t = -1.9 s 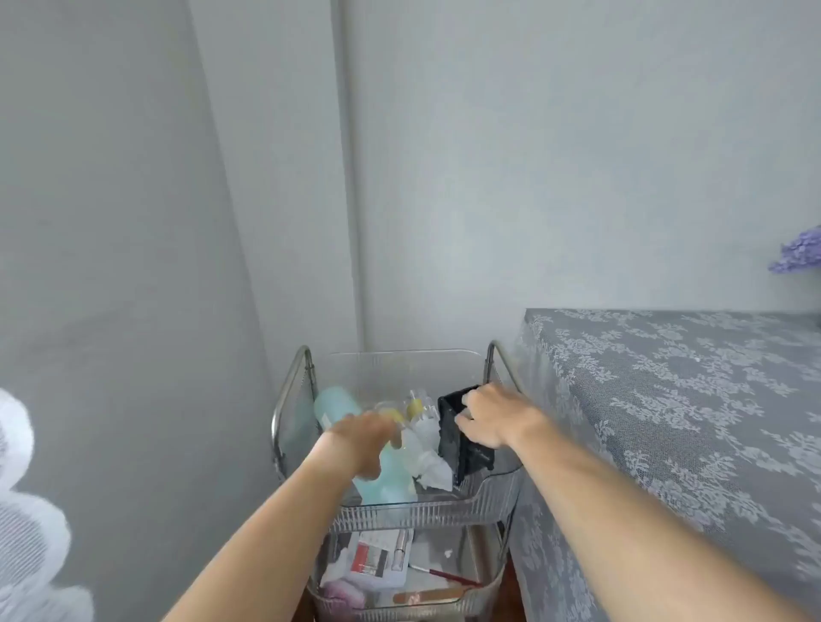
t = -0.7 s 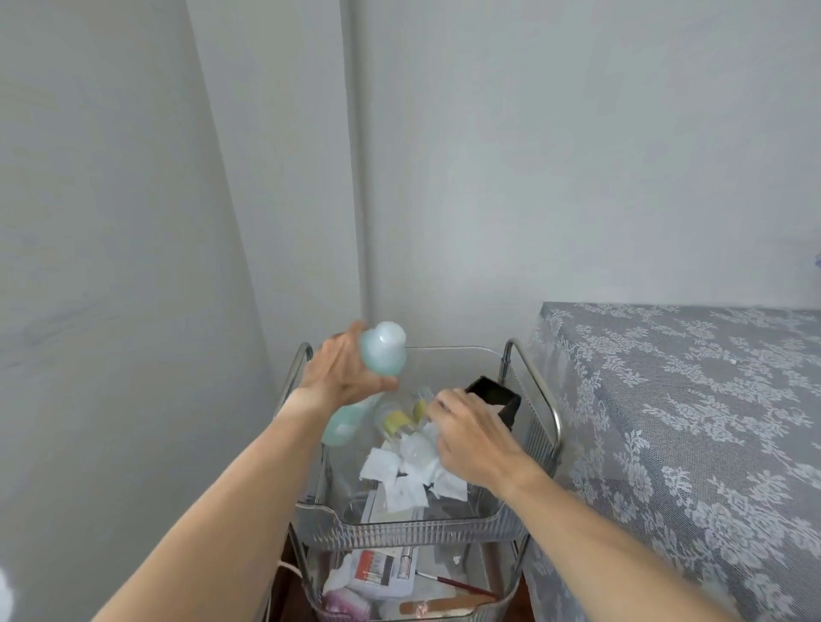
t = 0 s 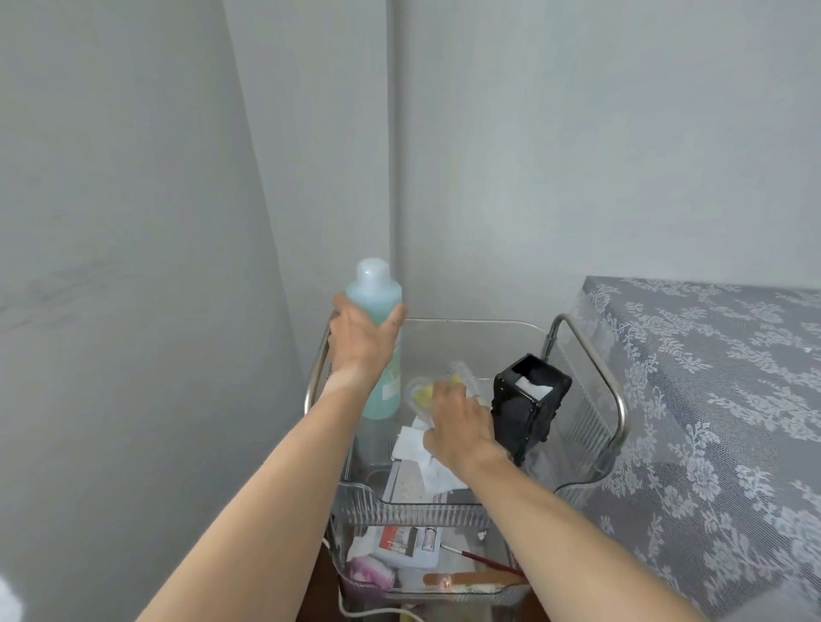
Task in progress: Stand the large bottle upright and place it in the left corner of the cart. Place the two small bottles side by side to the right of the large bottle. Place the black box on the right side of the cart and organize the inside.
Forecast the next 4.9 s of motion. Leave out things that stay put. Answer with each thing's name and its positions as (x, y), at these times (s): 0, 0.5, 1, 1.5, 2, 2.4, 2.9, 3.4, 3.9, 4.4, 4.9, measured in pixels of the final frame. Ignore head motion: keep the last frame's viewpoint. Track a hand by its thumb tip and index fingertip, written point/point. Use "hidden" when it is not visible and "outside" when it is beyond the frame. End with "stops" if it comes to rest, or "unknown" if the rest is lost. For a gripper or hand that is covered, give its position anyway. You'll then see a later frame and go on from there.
small clear bottle: (427, 398) (415, 384) stops
black box: (527, 408) (527, 408) (527, 408) (527, 408) (527, 408) (527, 408) (523, 422) (513, 421) (486, 432) stops
left hand: (403, 304)/(354, 304) (385, 417)/(367, 399) (394, 425)/(384, 393) (411, 447)/(407, 426) (407, 461)/(406, 439) (405, 461)/(406, 440) (407, 465)/(407, 455) (397, 476)/(398, 464) (438, 467)/(432, 456) (413, 462)/(414, 452) (421, 478)/(412, 469)
right hand: (446, 427)/(443, 396) (425, 375)/(425, 361) (423, 380)/(448, 339) (453, 425)/(458, 383) (435, 377)/(451, 355) (432, 377)/(448, 331) (561, 407)/(506, 358) (499, 427)/(502, 363) (462, 395)/(496, 360) (500, 393)/(511, 394) (494, 395)/(511, 375)

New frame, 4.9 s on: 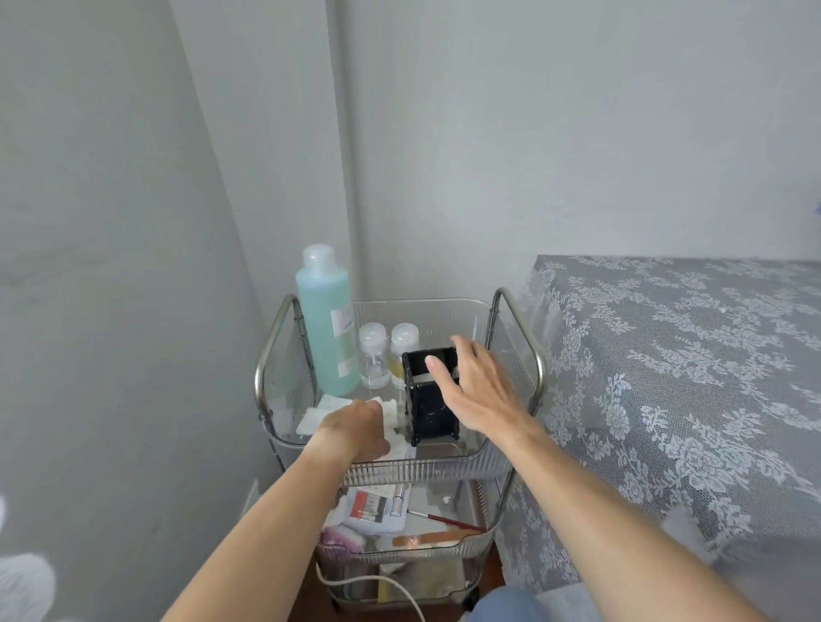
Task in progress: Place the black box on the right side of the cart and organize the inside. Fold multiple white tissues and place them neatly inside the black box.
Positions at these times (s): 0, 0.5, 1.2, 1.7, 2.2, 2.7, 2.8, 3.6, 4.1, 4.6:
white tissue: hidden (381, 414) (389, 357) (426, 365) (431, 365) (420, 376) stops
white tissue: hidden hidden (381, 411) (381, 411) (381, 411) (381, 411) (381, 411) (377, 371) (369, 380) (369, 374)
left hand: (376, 439)/(369, 433) (374, 440)/(373, 431) (375, 346)/(388, 338) (424, 345)/(429, 342) (424, 349)/(430, 351) (415, 338)/(408, 335) (389, 350)/(392, 352) (352, 381)/(363, 368) (370, 363)/(365, 374) (368, 355)/(353, 372)
right hand: (431, 358)/(452, 342) (426, 369)/(450, 355) (437, 358)/(456, 331) (443, 359)/(451, 360) (443, 353)/(449, 368) (438, 376)/(447, 353) (438, 376)/(449, 353) (423, 345)/(446, 325) (437, 344)/(443, 338) (424, 355)/(432, 344)

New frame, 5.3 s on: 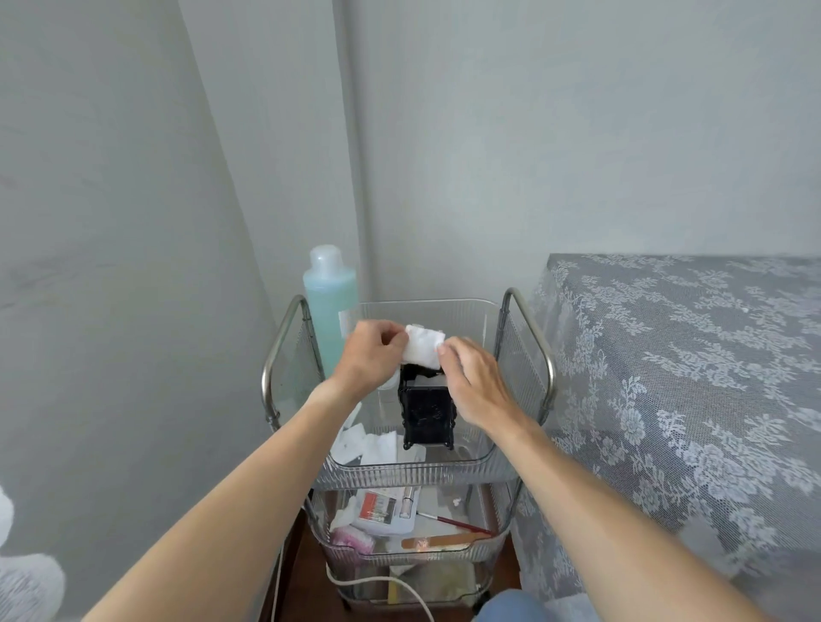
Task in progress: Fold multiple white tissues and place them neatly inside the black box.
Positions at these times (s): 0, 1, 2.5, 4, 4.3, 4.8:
white tissue: (422, 348) (431, 376) (431, 369) hidden hidden hidden
white tissue: (378, 449) (378, 449) (393, 447) (428, 366) (429, 372) (425, 373)
left hand: (400, 335)/(409, 350) (418, 373)/(412, 345) (379, 437)/(382, 414) (427, 347)/(434, 350) (421, 364)/(416, 343) (358, 426)/(357, 414)
right hand: (443, 345)/(442, 367) (440, 373)/(439, 346) (416, 393)/(453, 325) (441, 359)/(446, 355) (439, 358)/(438, 356) (440, 357)/(455, 338)

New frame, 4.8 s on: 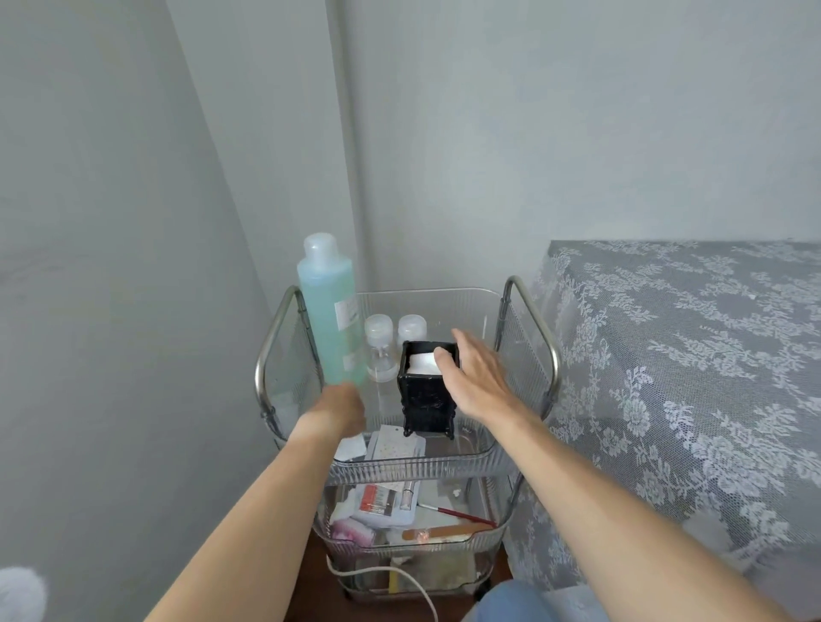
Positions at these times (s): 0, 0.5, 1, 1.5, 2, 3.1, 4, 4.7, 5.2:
white tissue: hidden (371, 401) (417, 345) (422, 350) (430, 361) (421, 366) (421, 366) hidden hidden
white tissue: (350, 448) (350, 448) (350, 448) (350, 448) (350, 448) (360, 420) (402, 341) (425, 362) (418, 362)
left hand: (356, 419)/(356, 408) (378, 390)/(376, 382) (428, 334)/(421, 318) (417, 334)/(418, 338) (410, 357)/(415, 355) (362, 453)/(342, 421) (397, 319)/(404, 327) (412, 347)/(411, 347) (376, 333)/(373, 358)
right hand: (440, 349)/(455, 328) (444, 340)/(454, 324) (432, 334)/(433, 357) (437, 354)/(443, 369) (440, 351)/(444, 346) (443, 347)/(444, 351) (442, 340)/(439, 346) (440, 339)/(444, 345) (438, 351)/(451, 327)

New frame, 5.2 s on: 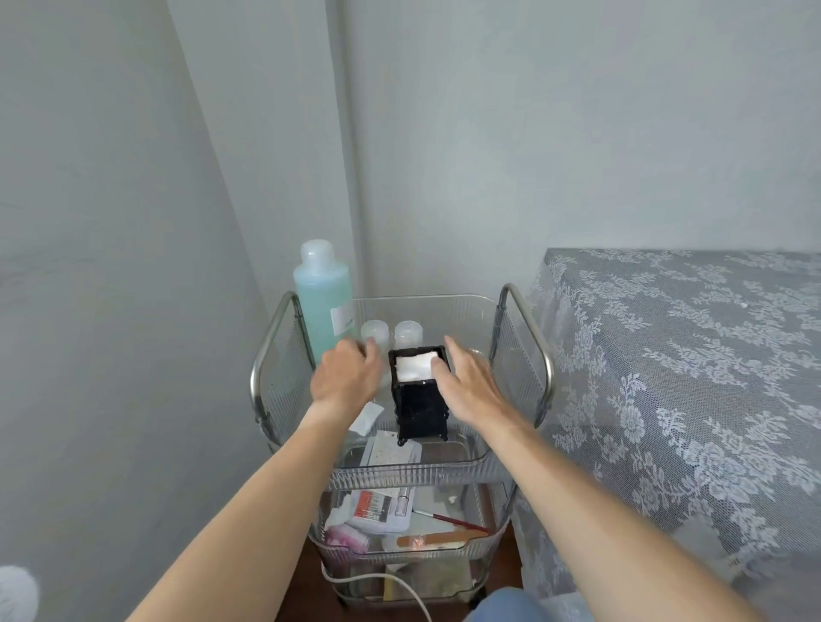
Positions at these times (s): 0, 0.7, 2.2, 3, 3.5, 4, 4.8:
black box: (419, 395) (419, 393) (422, 398) (422, 395) (426, 394) (453, 370) (463, 329)
white tissue: (367, 418) (374, 414) (421, 355) (417, 362) (421, 361) (454, 342) (460, 305)
left hand: (373, 338)/(369, 363) (370, 417)/(357, 397) (410, 342)/(412, 331) (411, 363)/(398, 331) (428, 381)/(404, 328) (450, 362)/(435, 323) (441, 344)/(433, 306)
right hand: (434, 356)/(447, 333) (436, 356)/(439, 334) (451, 334)/(450, 364) (431, 358)/(435, 332) (440, 353)/(452, 329) (480, 334)/(478, 350) (461, 373)/(467, 358)

